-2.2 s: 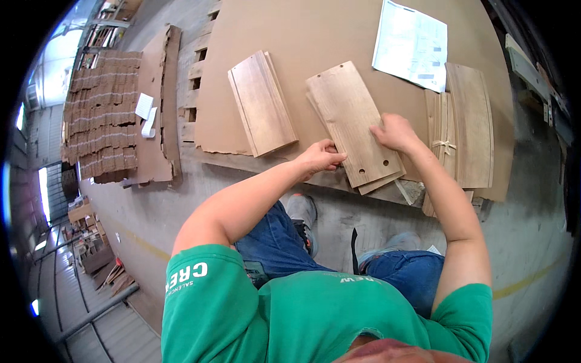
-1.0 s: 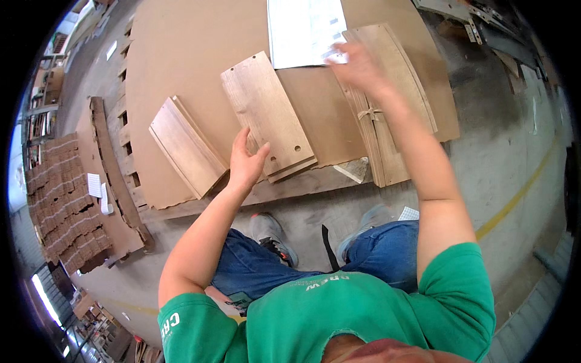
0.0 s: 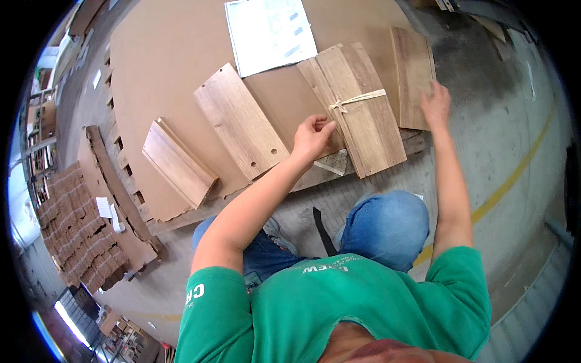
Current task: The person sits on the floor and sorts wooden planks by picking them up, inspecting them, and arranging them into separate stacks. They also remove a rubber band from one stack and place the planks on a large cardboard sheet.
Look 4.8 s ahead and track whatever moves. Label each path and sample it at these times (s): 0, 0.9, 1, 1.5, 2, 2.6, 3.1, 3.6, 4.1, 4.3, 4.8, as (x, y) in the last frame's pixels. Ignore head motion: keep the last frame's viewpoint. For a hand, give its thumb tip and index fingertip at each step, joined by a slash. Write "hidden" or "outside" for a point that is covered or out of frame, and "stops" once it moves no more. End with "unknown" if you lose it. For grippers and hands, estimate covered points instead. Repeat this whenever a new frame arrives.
left hand: (334, 124)/(328, 121) (339, 110)/(335, 106) (340, 110)/(336, 106) (342, 107)/(339, 103) (339, 109)/(337, 104) (338, 109)/(337, 104) (337, 112)/(332, 105) (338, 111)/(337, 103) (317, 107)/(316, 104) (335, 107)/(335, 99) (339, 105)/(336, 99)
right hand: (420, 88)/(424, 86) (346, 106)/(348, 103) (347, 105)/(349, 103) (353, 99)/(351, 96) (347, 106)/(349, 101) (350, 103)/(352, 102) (349, 102)/(349, 101) stops

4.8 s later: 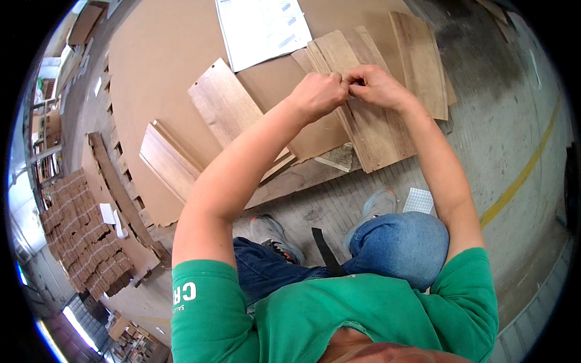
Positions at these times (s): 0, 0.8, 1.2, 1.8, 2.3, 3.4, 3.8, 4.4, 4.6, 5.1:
cream rubber band: (349, 88) (339, 93) (329, 96) (348, 90) (345, 83) (352, 80) (338, 90) (333, 90) (342, 91) (337, 87)
right hand: (351, 90)/(347, 86) (346, 93)/(344, 88) (346, 93)/(346, 88) (352, 82)/(357, 87) (347, 81)/(353, 84) (350, 85)/(347, 83) (344, 87)/(345, 88) (340, 87)/(344, 85) (344, 84)/(349, 84) (344, 86)/(346, 86)

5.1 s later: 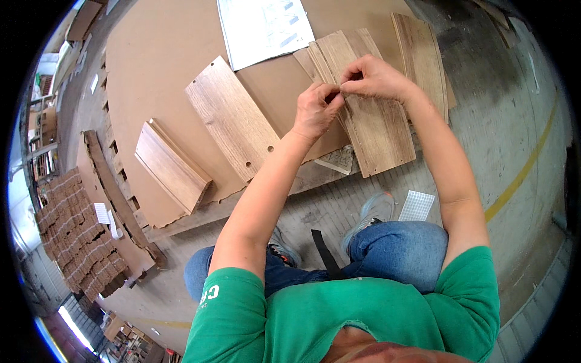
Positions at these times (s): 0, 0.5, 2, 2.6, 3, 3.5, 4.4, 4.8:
cream rubber band: (340, 89) (338, 90) (348, 92) (344, 92) (350, 89) (323, 103) (329, 110) (329, 110)
stack of grooved wooden planks: (363, 104) (363, 104) (363, 104) (363, 104) (363, 104) (363, 104) (362, 110) (344, 105)
left hand: (342, 96)/(340, 89) (340, 97)/(337, 90) (343, 98)/(340, 91) (342, 98)/(340, 91) (343, 97)/(340, 92) (317, 109)/(312, 109) (350, 142)/(344, 148) (319, 126)/(314, 132)
right hand: (349, 88)/(350, 88) (348, 92)/(346, 88) (363, 80)/(363, 78) (354, 94)/(353, 92) (357, 81)/(360, 81) (391, 88)/(390, 84) (400, 164)/(399, 155) (399, 114)/(396, 98)

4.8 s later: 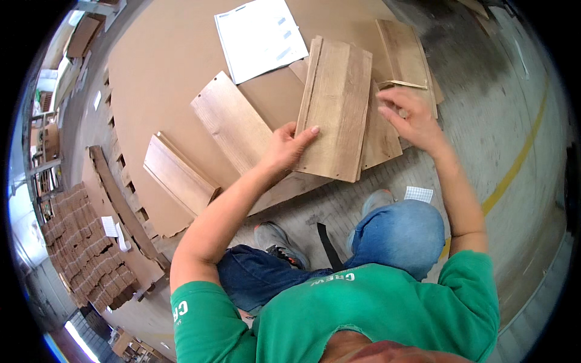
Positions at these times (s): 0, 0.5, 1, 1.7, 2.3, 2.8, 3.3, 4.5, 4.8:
stack of drilled wooden planks: (232, 125) (232, 125) (232, 125) (232, 125) (232, 125) (235, 131) (222, 138) (229, 147) (245, 134)
stack of grooved wooden planks: (335, 109) (308, 183) (303, 157) (332, 82) (382, 96) (357, 100) stops
left hand: (314, 130)/(310, 137) (275, 180)/(274, 171) (197, 184)/(211, 185) (202, 167)/(166, 172) (212, 164)/(195, 159) (245, 156)/(249, 154) (243, 159)/(253, 154) (243, 158)/(246, 151) (169, 190)/(162, 191)
right hand: (385, 112)/(381, 98) (332, 156)/(337, 133) (324, 132)/(333, 144) (352, 74)/(357, 91) (407, 101)/(414, 112) (291, 133)/(303, 129) (269, 134)/(281, 130) (269, 124)/(281, 124) (285, 116)/(299, 104)

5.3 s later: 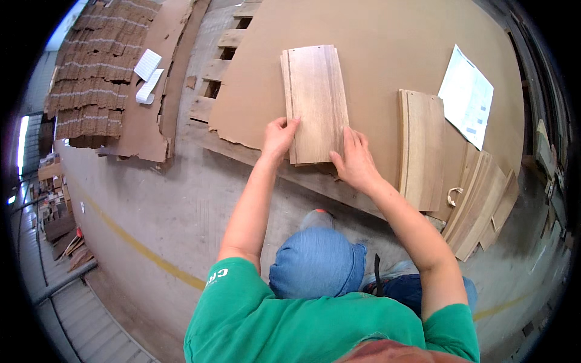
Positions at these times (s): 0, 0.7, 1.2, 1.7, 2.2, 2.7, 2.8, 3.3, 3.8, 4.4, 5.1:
grooved wooden plank: (314, 105) (266, 121) (270, 113) (360, 126) (348, 112) (342, 116) (338, 116) (330, 120) (388, 150) (429, 154) (431, 166)
wooden plank with drilled holes: hidden hidden hidden (390, 128) (429, 149) (435, 139) (421, 154) (410, 153) (427, 151) hidden hidden
left hand: (298, 117)/(296, 122) (244, 137)/(257, 141) (247, 129)/(261, 132) (334, 136)/(345, 140) (321, 122)/(331, 125) (316, 126)/(329, 123) (312, 126)/(325, 124) (303, 134)/(317, 130) (368, 153)/(373, 157) (418, 174)/(412, 145) (407, 206)/(403, 171)
right hand: (333, 154)/(347, 129) (347, 135)/(355, 121) (343, 134)/(350, 124) (398, 143)/(384, 146) (452, 163)/(440, 170) (435, 165)/(442, 167) (407, 170)/(416, 169) (410, 178)/(439, 151) (420, 177)/(439, 166) (436, 169)/(442, 175) (442, 187)/(444, 176)

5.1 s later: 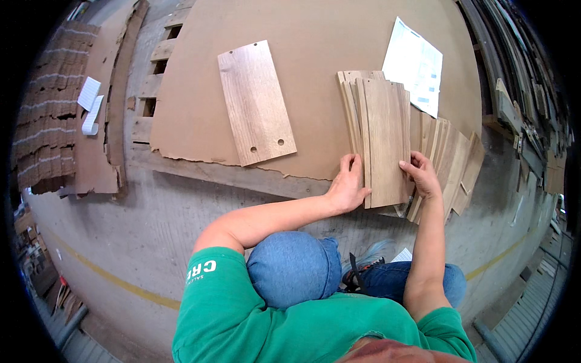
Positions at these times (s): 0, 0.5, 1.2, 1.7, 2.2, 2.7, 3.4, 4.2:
stack of drilled wooden planks: (368, 137) (375, 131) (370, 126) (368, 131) (406, 126) (409, 133) (410, 156) (347, 53)
grooved wooden plank: (386, 143) (370, 137) (355, 131) (369, 133) (388, 126) (392, 132) (393, 148) (355, 61)
left hand: (367, 188)/(357, 153) (354, 170)/(337, 142) (333, 156)/(320, 136) (352, 169)/(340, 140) (341, 138)/(336, 125) (355, 135)/(352, 130) (409, 217)/(400, 151) (321, 65)/(315, 66)
right hand: (401, 163)/(402, 151) (381, 153)/(388, 144) (370, 149)/(373, 141) (389, 144)/(383, 142) (398, 139)/(412, 143) (403, 145)/(420, 138) (418, 155)/(387, 146) (372, 70)/(387, 67)

